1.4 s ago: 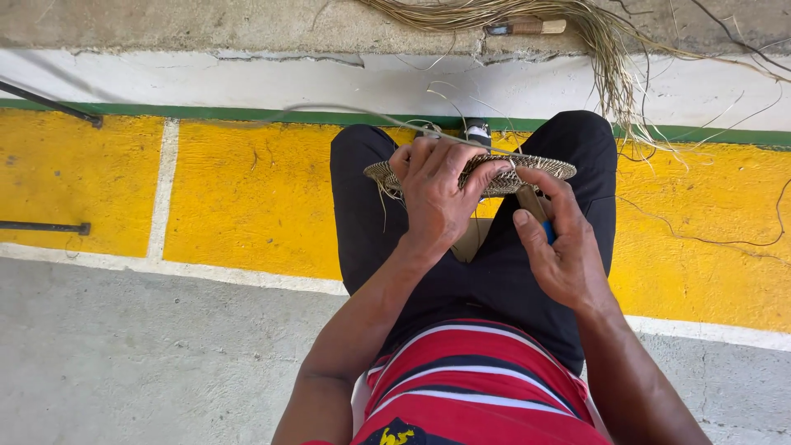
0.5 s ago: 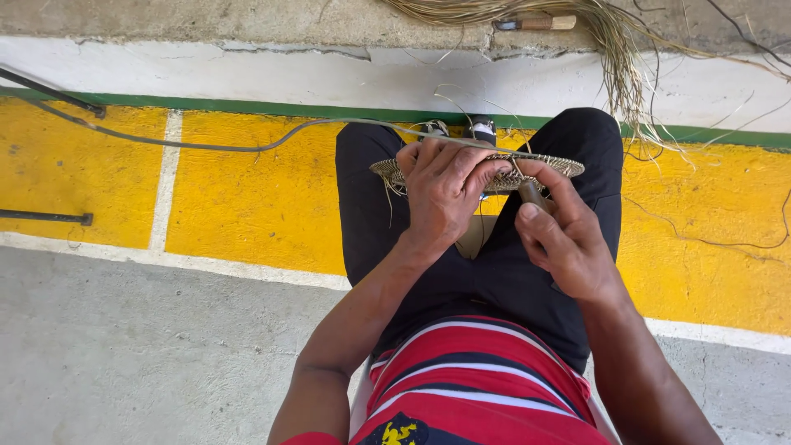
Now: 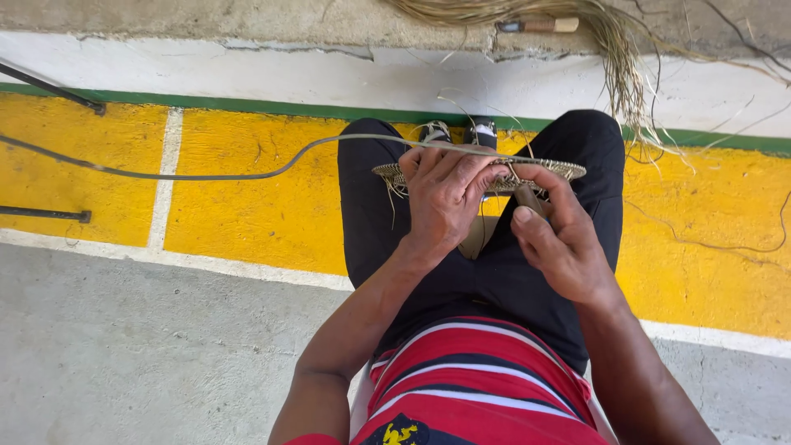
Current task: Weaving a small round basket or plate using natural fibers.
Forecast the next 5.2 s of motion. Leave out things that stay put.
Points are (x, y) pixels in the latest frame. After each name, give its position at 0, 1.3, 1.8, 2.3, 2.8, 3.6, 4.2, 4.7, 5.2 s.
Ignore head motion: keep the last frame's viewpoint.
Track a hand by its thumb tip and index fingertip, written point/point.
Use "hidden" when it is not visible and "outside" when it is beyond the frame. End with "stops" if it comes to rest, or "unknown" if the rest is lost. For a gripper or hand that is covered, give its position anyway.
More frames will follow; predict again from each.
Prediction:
round woven basket: (480, 176) (478, 180) (479, 171) (482, 171) (482, 171) (484, 169) (481, 170) (486, 165) (495, 156)
blue-handled awl: (530, 201) (523, 210) (541, 210) (543, 207) (538, 200) (533, 203) (524, 203) (528, 198) (508, 305)
long dark core reed: (247, 177) (242, 161) (241, 160) (255, 154) (254, 146) (251, 148) (250, 125) (253, 141) (266, 124)
left hand: (505, 171)/(495, 149) (494, 172)/(479, 150) (515, 171)/(509, 152) (517, 165)/(507, 141) (510, 169)/(500, 145) (505, 170)/(496, 140) (498, 168)/(487, 142) (502, 159)/(488, 138) (470, 140)/(455, 127)
right hand: (520, 211)/(525, 167) (514, 217)/(515, 167) (527, 216)/(535, 171) (531, 211)/(531, 169) (524, 210)/(527, 166) (520, 211)/(522, 163) (511, 209)/(513, 163) (516, 208)/(523, 166) (522, 302)/(514, 286)

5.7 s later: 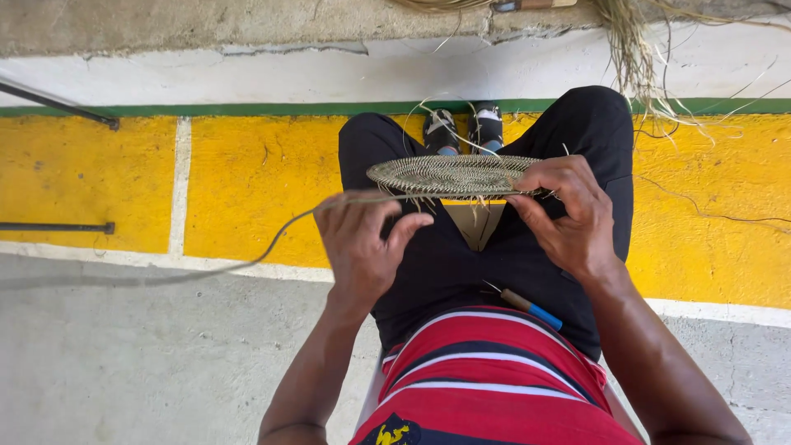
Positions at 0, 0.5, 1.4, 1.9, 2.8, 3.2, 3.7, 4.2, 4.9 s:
round woven basket: (470, 177) (467, 190) (457, 193) (459, 193) (469, 173) (462, 159) (460, 152) (463, 149) (456, 147)
long dark core reed: (241, 266) (246, 261) (221, 249) (245, 155) (217, 97) (211, 111) (200, 106) (199, 113) (193, 107)
thin pale weaving strand: (463, 138) (463, 138) (463, 138) (463, 138) (496, 145) (455, 97) (482, 98) (495, 67) (391, 122)
left hand: (431, 226)/(401, 214) (462, 215)/(463, 197) (424, 202)/(417, 195) (442, 159)/(436, 152) (482, 134)/(476, 118) (480, 121)/(484, 109) (488, 109)/(492, 103) (491, 96)/(505, 88) (487, 88)/(492, 78)
right hand: (507, 201)/(523, 185) (505, 206)/(522, 190) (518, 208)/(497, 198) (515, 199)/(499, 185) (520, 159)/(522, 147) (515, 119)/(540, 91) (500, 51)/(528, 68) (525, 1)/(530, 5) (538, 117)/(531, 109)

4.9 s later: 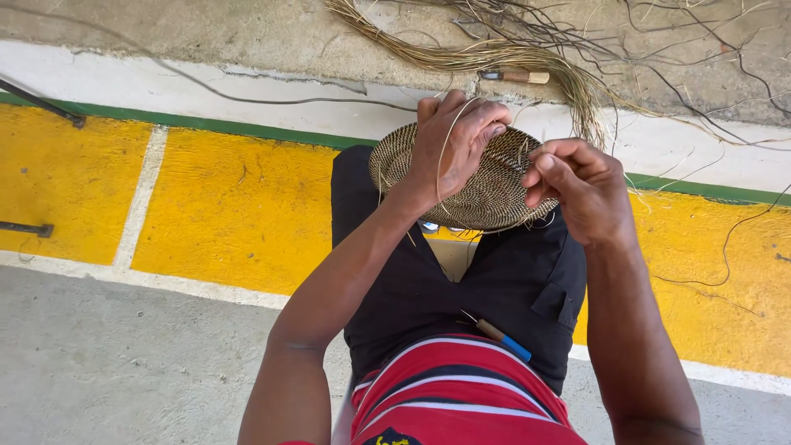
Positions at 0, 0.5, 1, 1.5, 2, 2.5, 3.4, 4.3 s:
long dark core reed: (232, 99) (236, 98) (229, 106) (249, 89) (252, 78) (250, 83) (248, 101) (242, 92)
thin pale weaving strand: (450, 130) (532, 148) (523, 145) (631, 170) (542, 158) (492, 99) (546, 148) (616, 273)
left hand: (503, 128)/(509, 121) (517, 127)/(508, 123) (515, 141)/(516, 125) (512, 126)/(504, 125) (492, 135)/(491, 128) (492, 137)/(487, 134) (495, 149)/(498, 140) (501, 167)/(525, 157)
right hand: (545, 158)/(539, 151) (576, 167)/(562, 168) (548, 151)/(537, 157) (702, 195)/(681, 183) (582, 163)/(592, 164) (515, 147)/(531, 151) (529, 154)/(534, 144) (525, 139)/(517, 135)

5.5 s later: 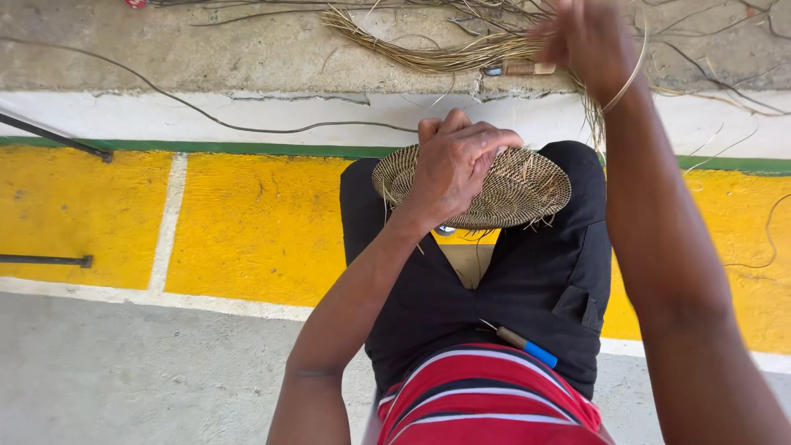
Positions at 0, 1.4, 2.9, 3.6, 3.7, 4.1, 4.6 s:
round woven basket: (472, 187) (475, 175) (469, 173) (458, 179) stops
long dark core reed: (232, 126) (238, 88) (244, 118) (235, 117) (235, 114) (239, 104) (233, 117)
thin pale weaving strand: (630, 79) hidden (576, 140) (515, 138) (517, 141) (562, 92) (581, 61)
left hand: (503, 151)/(522, 142) (500, 131)/(511, 126) (511, 114)/(510, 113) (491, 134)/(491, 131) (492, 134)/(491, 132) (491, 138)/(491, 135) (490, 145)/(493, 132)

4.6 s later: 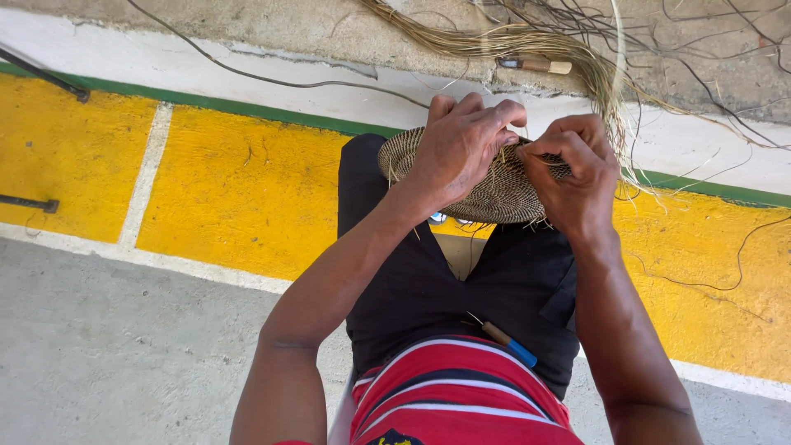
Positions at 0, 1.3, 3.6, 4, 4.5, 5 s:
round woven basket: (477, 174) (482, 180) (495, 178) (488, 176) stops
long dark core reed: (247, 75) (202, 81) (241, 111) (243, 112) (247, 90) (241, 88)
thin pale weaving strand: (619, 68) (593, 317) (557, 72) (527, 48) (635, 255) (722, 80)
left hand: (511, 143)/(517, 130) (505, 164)/(537, 152) (524, 143)/(529, 132) (511, 142)/(517, 128) (519, 135)/(514, 133) (517, 139)/(514, 130)
right hand: (523, 158)/(534, 152) (537, 148)/(525, 137) outside (600, 118)/(610, 87) (592, 184)/(573, 175) (585, 182)/(596, 180)

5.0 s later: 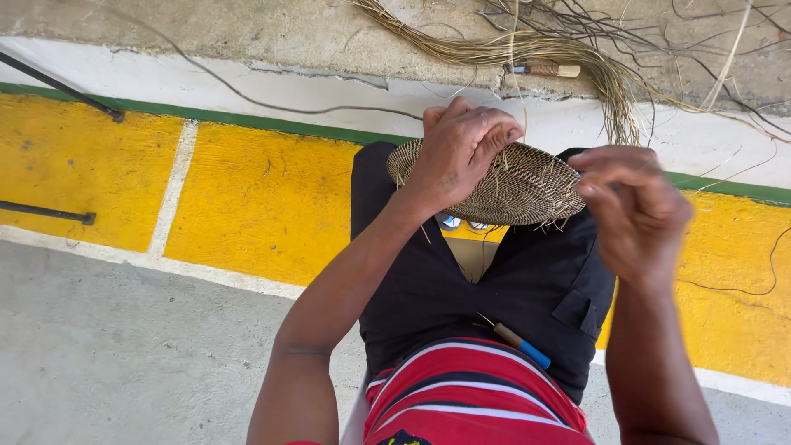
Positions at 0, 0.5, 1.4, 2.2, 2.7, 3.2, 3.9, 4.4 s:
long dark core reed: (251, 103) (246, 106) (259, 67) (239, 103) (226, 104) (247, 100) (266, 104) (253, 111)
thin pale weaving strand: (723, 74) (526, 147) (613, 215) (636, 198) (557, 265) (536, 186) (707, 58) hidden
left hand: (519, 141)/(516, 133) (504, 146)/(506, 137) (521, 148)/(518, 152) (511, 178)/(540, 166) (514, 169)/(541, 158) (521, 169)/(541, 161) (522, 175)/(546, 167) (518, 150)/(530, 145)
right hand: (589, 182)/(600, 179) (529, 161)/(541, 161) (550, 118)/(552, 122) (531, 161)/(523, 155) (547, 122)/(527, 127) outside/(580, 22) outside unknown

